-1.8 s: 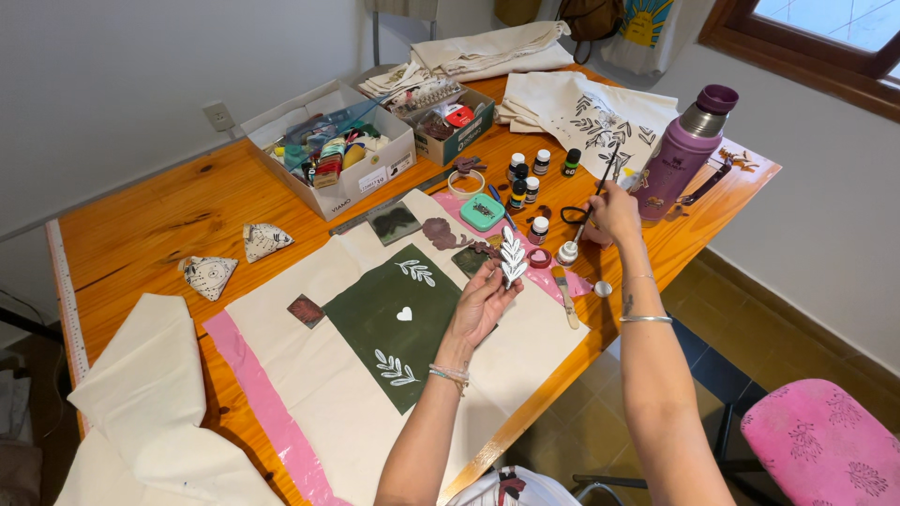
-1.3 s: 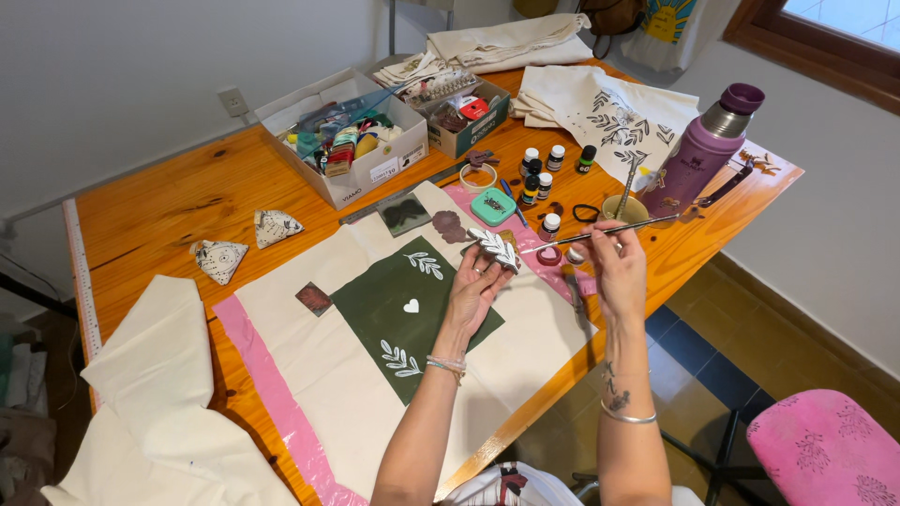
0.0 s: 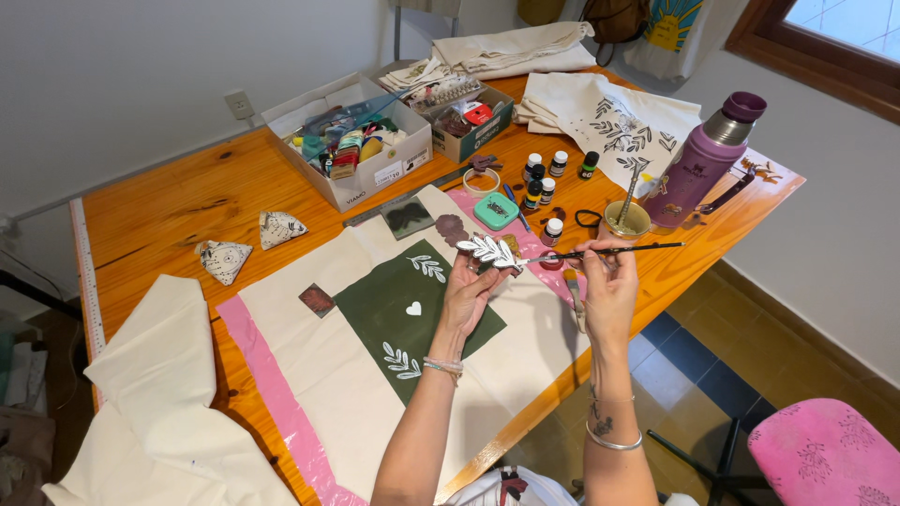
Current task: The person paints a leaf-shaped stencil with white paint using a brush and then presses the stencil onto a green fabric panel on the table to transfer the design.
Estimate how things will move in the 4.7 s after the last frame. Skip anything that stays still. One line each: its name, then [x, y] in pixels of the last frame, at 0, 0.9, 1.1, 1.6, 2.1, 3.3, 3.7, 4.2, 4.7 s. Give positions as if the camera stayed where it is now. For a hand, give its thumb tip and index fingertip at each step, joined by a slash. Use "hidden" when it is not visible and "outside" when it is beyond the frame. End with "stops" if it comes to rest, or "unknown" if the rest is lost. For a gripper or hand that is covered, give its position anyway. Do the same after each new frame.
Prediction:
leaf-shaped stencil stamp: [488, 252] [487, 253] [482, 251] [491, 255] [492, 255] [500, 259] stops
thin black paintbrush: [602, 252] [600, 257] [607, 259] [590, 249] [591, 246] [591, 241] [583, 240] [589, 241] [578, 237]
left hand: [500, 272]/[480, 238] [500, 273]/[477, 242] [496, 271]/[474, 238] [506, 274]/[483, 236] [504, 276]/[483, 238] [510, 280]/[492, 243] stops
right hand: [591, 248]/[596, 245] [589, 253]/[595, 249] [600, 254]/[606, 249] [573, 248]/[578, 242] [577, 246]/[581, 239] [573, 238]/[579, 233] [566, 242]/[570, 236] [571, 241]/[575, 236] [561, 237]/[563, 232]

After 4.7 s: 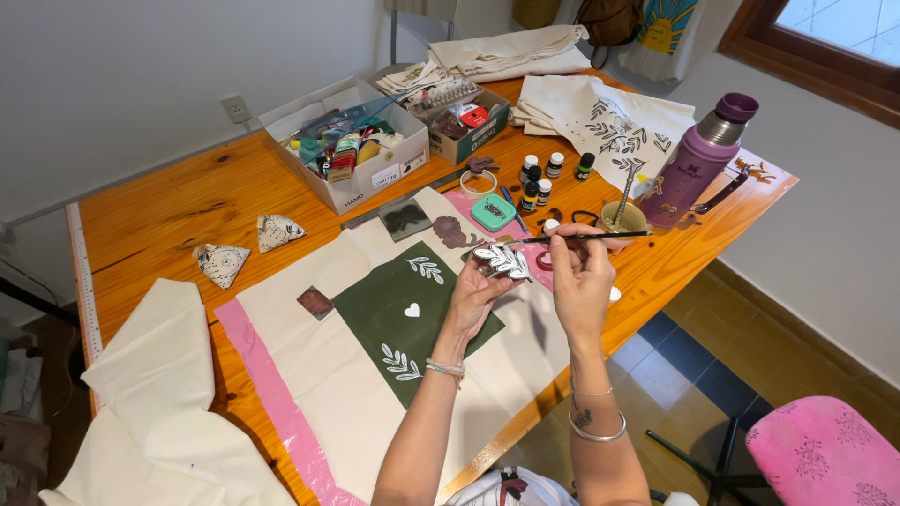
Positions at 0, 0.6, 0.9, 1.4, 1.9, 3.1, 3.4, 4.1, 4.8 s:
leaf-shaped stencil stamp: [502, 260] [495, 256] [498, 258] [492, 255] [491, 255] [487, 253] [479, 252] [467, 248] [475, 251]
thin black paintbrush: [574, 238] [582, 245] [577, 240] [585, 245] [582, 248] [584, 267] [598, 272] [553, 303] [557, 305]
left hand: [512, 281]/[495, 245] [505, 277]/[488, 241] [509, 276]/[492, 239] [501, 276]/[484, 242] [501, 275]/[484, 241] [495, 272]/[480, 239] [490, 270]/[474, 237] [477, 266]/[459, 234] [486, 269]/[469, 235]
right hand: [557, 238]/[559, 233] [563, 246]/[562, 243] [553, 240]/[551, 239] [564, 248]/[563, 245] [561, 252]/[561, 251] [561, 264]/[554, 264] [577, 268]/[569, 268] [548, 308]/[539, 297] [553, 306]/[549, 297]

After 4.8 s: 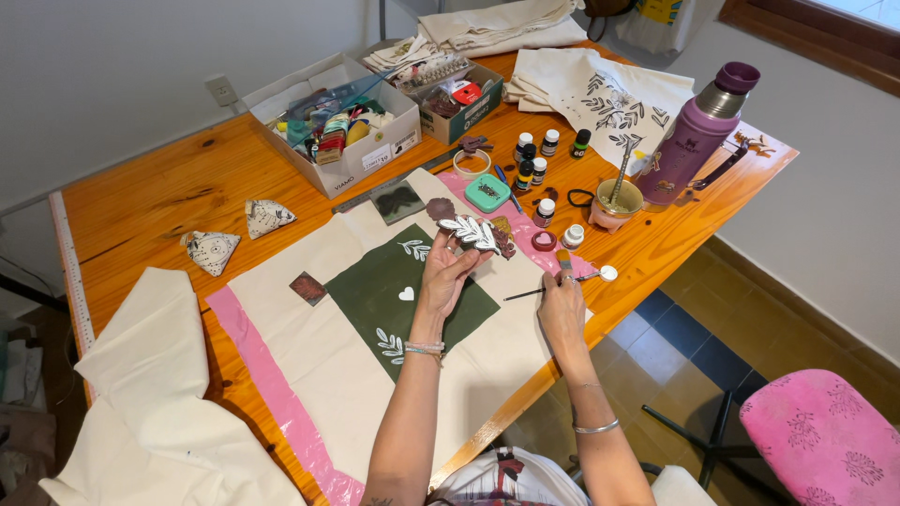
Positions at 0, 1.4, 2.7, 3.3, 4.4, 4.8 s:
leaf-shaped stencil stamp: [468, 233] [378, 291] [370, 294] [371, 302] [376, 291] [371, 272]
left hand: [479, 251]/[461, 217] [362, 294]/[355, 294] [360, 270]/[365, 276] [366, 276]/[370, 278] [376, 265]/[378, 265] [350, 288]/[347, 281]
right hand: [549, 286]/[545, 278] [399, 303]/[401, 303] [385, 316]/[386, 310] [387, 330]/[386, 323] [386, 317]/[386, 311] [391, 257]/[389, 251]

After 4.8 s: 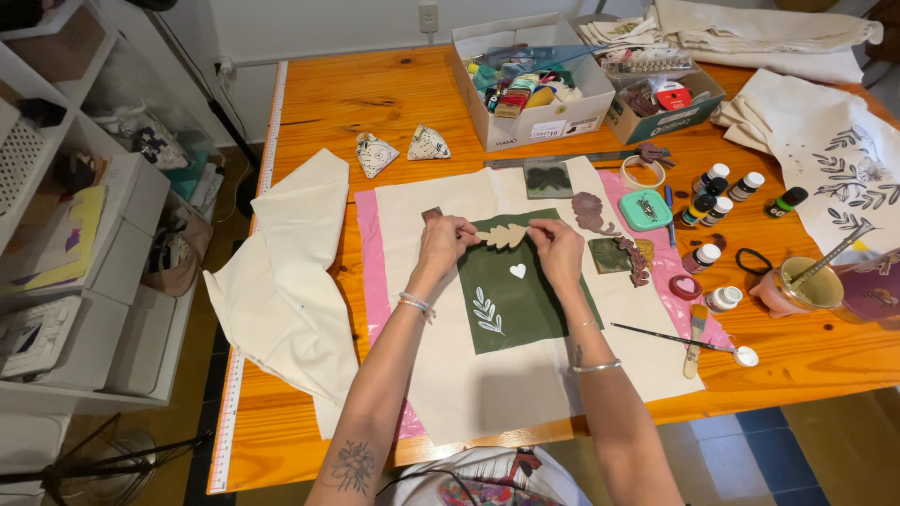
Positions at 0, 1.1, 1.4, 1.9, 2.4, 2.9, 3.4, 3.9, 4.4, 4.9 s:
leaf-shaped stencil stamp: [502, 236] [490, 251] [491, 255] [495, 259] [494, 259] [495, 256] [480, 245] [501, 231] [580, 253] [587, 281]
left hand: [476, 241]/[477, 234] [485, 279]/[476, 277] [485, 283]/[476, 281] [483, 281]/[475, 279] [483, 280]/[476, 278] [484, 279]/[477, 277] [490, 274]/[478, 275] [492, 268]/[473, 269] [433, 233]/[424, 245] [446, 248]/[432, 205]
right hand: [528, 231]/[529, 224] [504, 236]/[490, 228] [508, 241]/[493, 232] [521, 248]/[504, 238] [507, 257]/[502, 241] [503, 263]/[505, 238] [479, 254]/[474, 229] [492, 243]/[492, 214] [580, 249]/[590, 230] [592, 275]/[597, 257]

